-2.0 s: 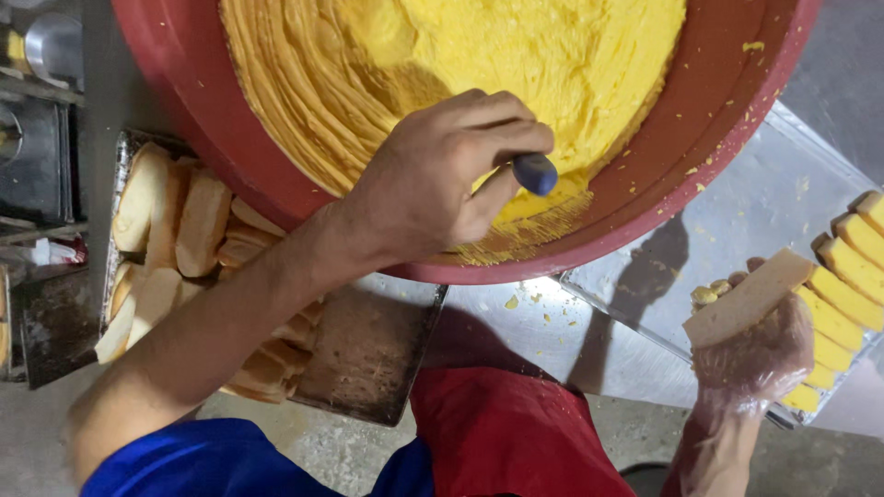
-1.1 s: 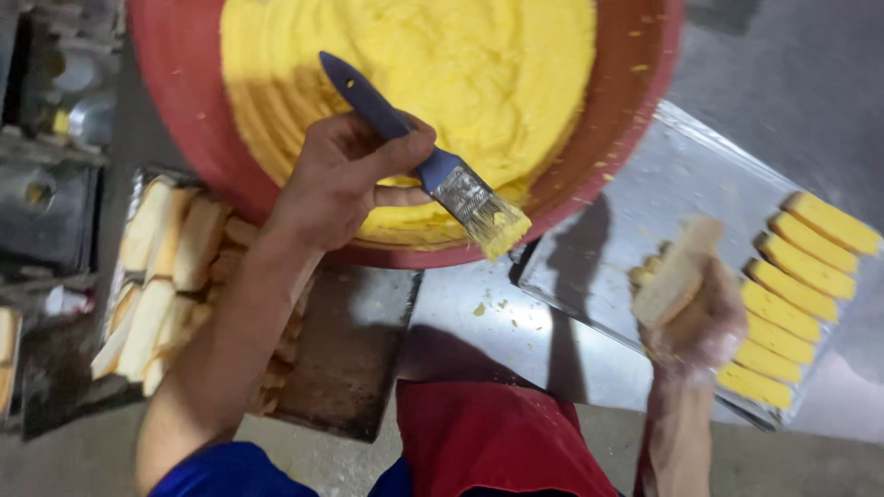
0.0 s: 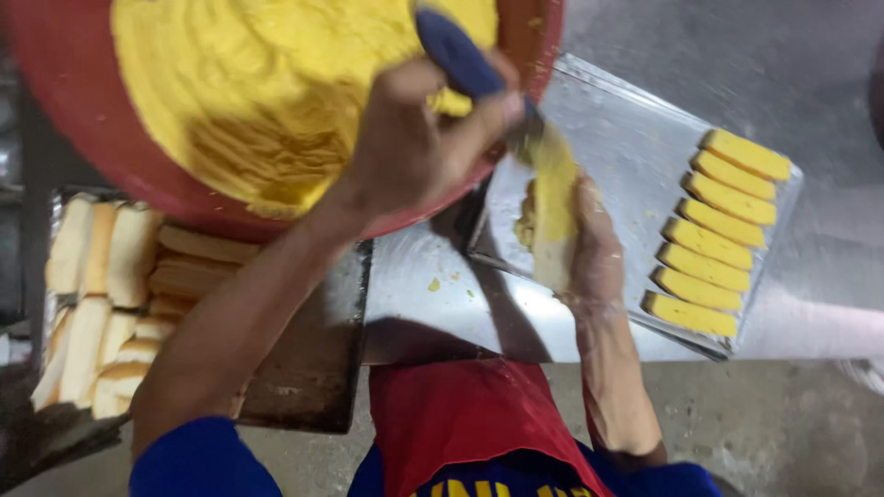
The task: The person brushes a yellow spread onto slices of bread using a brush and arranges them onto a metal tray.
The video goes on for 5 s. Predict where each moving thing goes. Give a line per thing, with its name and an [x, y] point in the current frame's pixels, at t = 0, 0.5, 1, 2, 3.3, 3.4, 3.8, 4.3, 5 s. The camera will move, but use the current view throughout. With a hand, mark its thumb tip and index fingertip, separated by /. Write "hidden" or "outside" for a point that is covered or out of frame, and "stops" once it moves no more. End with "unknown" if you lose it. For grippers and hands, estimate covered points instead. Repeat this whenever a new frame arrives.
blue-handled brush: [490, 90] [359, 158] [313, 157] [542, 168] [484, 68] [480, 65] [528, 226] [481, 287] [355, 175]
narrow bread slice: [555, 221] [630, 257] [605, 242] [577, 186] [552, 217] [554, 215] [558, 210] [587, 192] [619, 221]
left hand: [517, 102]/[520, 96] [370, 185]/[356, 186] [325, 158]/[337, 154] [555, 185]/[558, 174] [501, 69]/[487, 52] [505, 73]/[484, 48] [551, 225]/[553, 211] [525, 286]/[521, 274] [372, 194]/[365, 195]
right hand: [590, 185]/[555, 164] [652, 256]/[627, 230] [642, 235]/[606, 210] [631, 161]/[578, 146] [576, 180]/[532, 172] [585, 178]/[545, 161] [595, 173]/[554, 163] [636, 143]/[572, 128] [653, 210]/[620, 189]

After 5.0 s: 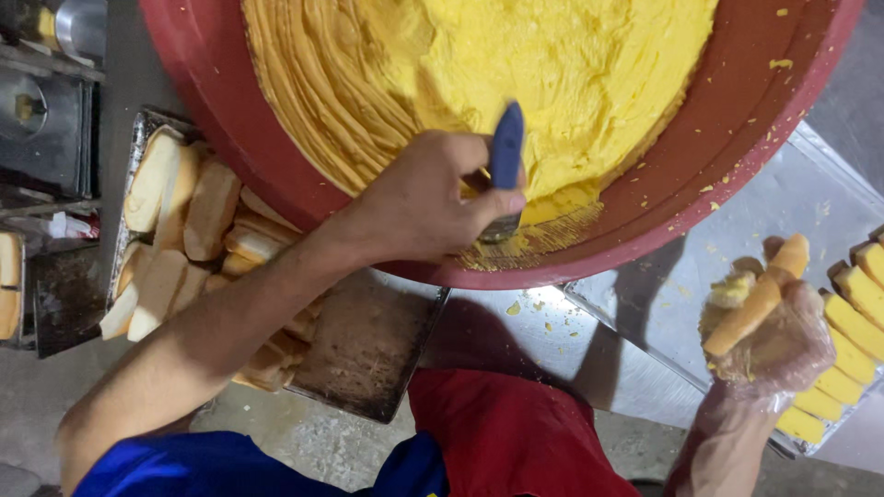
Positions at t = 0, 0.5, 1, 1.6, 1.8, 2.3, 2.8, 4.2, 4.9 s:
blue-handled brush: [504, 173] [679, 222] outside [728, 436] [813, 186] [854, 143] [711, 126] [773, 420] [774, 370]
narrow bread slice: [757, 295] [748, 303] [765, 302] [783, 285] [735, 273] [738, 288] [789, 329] [743, 310] [751, 288]
left hand: [520, 203]/[505, 198] [713, 267]/[719, 243] outside [714, 446]/[760, 446] [809, 254]/[814, 233] [868, 171]/[831, 162] [735, 140]/[701, 121] [801, 428]/[823, 405] [802, 393]/[820, 378]
right hand: [809, 300]/[773, 261] [809, 291]/[798, 222] [870, 276]/[796, 227] outside/[870, 197] [825, 249]/[752, 214] [883, 280]/[741, 222] [830, 337]/[802, 256] [786, 332]/[784, 246] [797, 298]/[755, 215]

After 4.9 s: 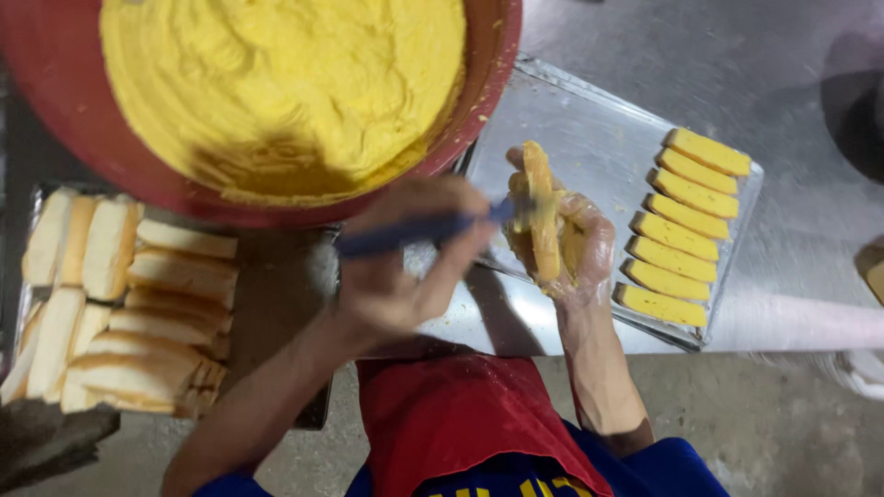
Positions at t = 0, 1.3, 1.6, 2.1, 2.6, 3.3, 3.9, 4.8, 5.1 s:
blue-handled brush: [449, 224] [524, 155] [538, 321] [427, 245] [366, 254] [373, 262] [481, 213] [537, 199] [468, 145]
narrow bread slice: [541, 211] [532, 240] [544, 226] [571, 216] [570, 131] [588, 118] [620, 110] [613, 138] [597, 155]
left hand: [484, 236]/[467, 214] [543, 189]/[523, 181] [545, 305]/[549, 301] [455, 272]/[458, 250] [388, 260]/[385, 250] [393, 268]/[393, 253] [509, 212]/[502, 182] [554, 219]/[555, 204] [489, 165]/[482, 142]
right hand: [564, 203]/[522, 160] [592, 189]/[517, 170] [594, 188]/[519, 173] [552, 202]/[551, 164] [537, 147]/[526, 106] [549, 120]/[555, 109] [636, 97]/[611, 66] [642, 115]/[595, 91] [614, 128]/[569, 111]

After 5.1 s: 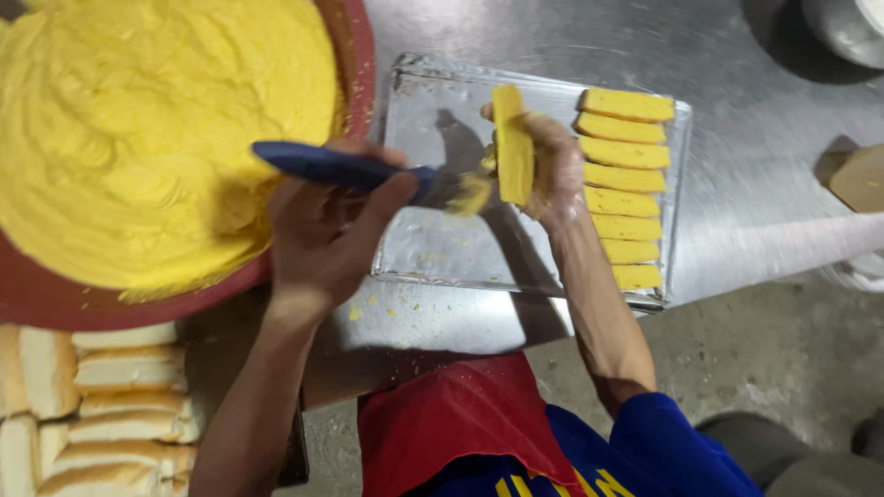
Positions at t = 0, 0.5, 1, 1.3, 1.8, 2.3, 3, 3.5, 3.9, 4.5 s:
blue-handled brush: [376, 175] [341, 243] [348, 268] [357, 278] [193, 361] outside outside outside outside outside
narrow bread slice: [512, 145] [519, 109] [519, 100] [524, 97] [439, 131] stops
bunch of bread slices: hidden hidden hidden hidden hidden outside outside outside [62, 490] [394, 233]
left hand: [402, 189]/[389, 168] [360, 243]/[355, 230] [368, 266]/[361, 252] [374, 278]/[368, 263] [217, 354]/[197, 347] outside outside outside outside outside
right hand: [537, 106]/[493, 102] [500, 124]/[487, 91] [512, 116]/[491, 81] [518, 113]/[497, 77] [518, 84]/[511, 75] [227, 394]/[159, 349] [173, 458]/[66, 411] [155, 469]/[69, 412] [149, 465]/[64, 415] [425, 253]/[446, 181]

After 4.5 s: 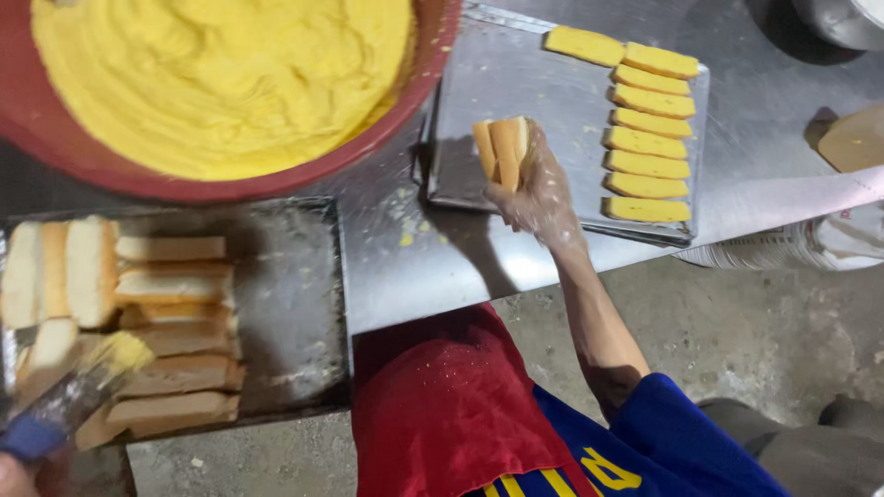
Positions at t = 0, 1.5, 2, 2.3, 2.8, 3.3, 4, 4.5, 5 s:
blue-handled brush: [35, 428] [295, 169] [293, 161] [251, 135] [447, 194] [403, 52] [286, 42] [299, 161] [404, 181]
bunch of bread slices: [503, 152] [446, 195] stops
wide bread slice: hidden [568, 171] [561, 171] [521, 173] [475, 160] [469, 169] [506, 178] [537, 181] [492, 143]
left hand: [14, 409]/[4, 400] [318, 163]/[314, 162] [311, 182]/[309, 181] [260, 133]/[261, 122] [458, 223]/[459, 206] [433, 98]/[437, 93] [298, 42]/[283, 32] [316, 184]/[310, 184] [433, 184]/[430, 174]
right hand: [495, 191]/[520, 127] [587, 159]/[556, 147] [580, 159]/[549, 146] [549, 146]/[521, 138] [502, 138]/[477, 113] [497, 149]/[467, 123] [535, 153]/[491, 145] [561, 153]/[519, 154] [522, 121]/[483, 100]

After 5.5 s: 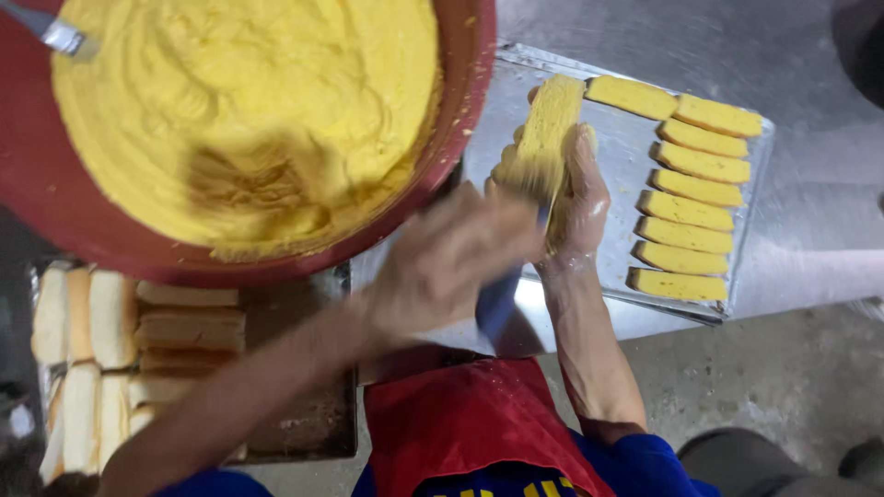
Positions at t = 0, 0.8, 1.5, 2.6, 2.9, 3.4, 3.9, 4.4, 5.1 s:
blue-handled brush: [514, 248] [484, 242] [339, 198] [547, 226] [502, 86] [479, 46] [329, 136] [274, 174] [383, 159]
wide bread slice: [547, 149] [522, 176] [584, 214] [553, 182] [538, 197] [548, 204] [589, 236] [612, 211] [575, 218]
left hand: [530, 267]/[546, 232] [482, 214]/[514, 209] [355, 219]/[342, 214] [541, 198]/[574, 189] [526, 148]/[528, 150] [514, 77]/[501, 78] [353, 162]/[339, 162] [300, 187]/[298, 186] [408, 181]/[413, 161]
right hand: [586, 136]/[543, 108] [554, 155]/[512, 145] [623, 190]/[565, 179] [593, 157]/[550, 147] [574, 162]/[524, 156] [587, 167]/[524, 174] [622, 194]/[564, 190] [652, 214]/[617, 182] [623, 193]/[571, 169]

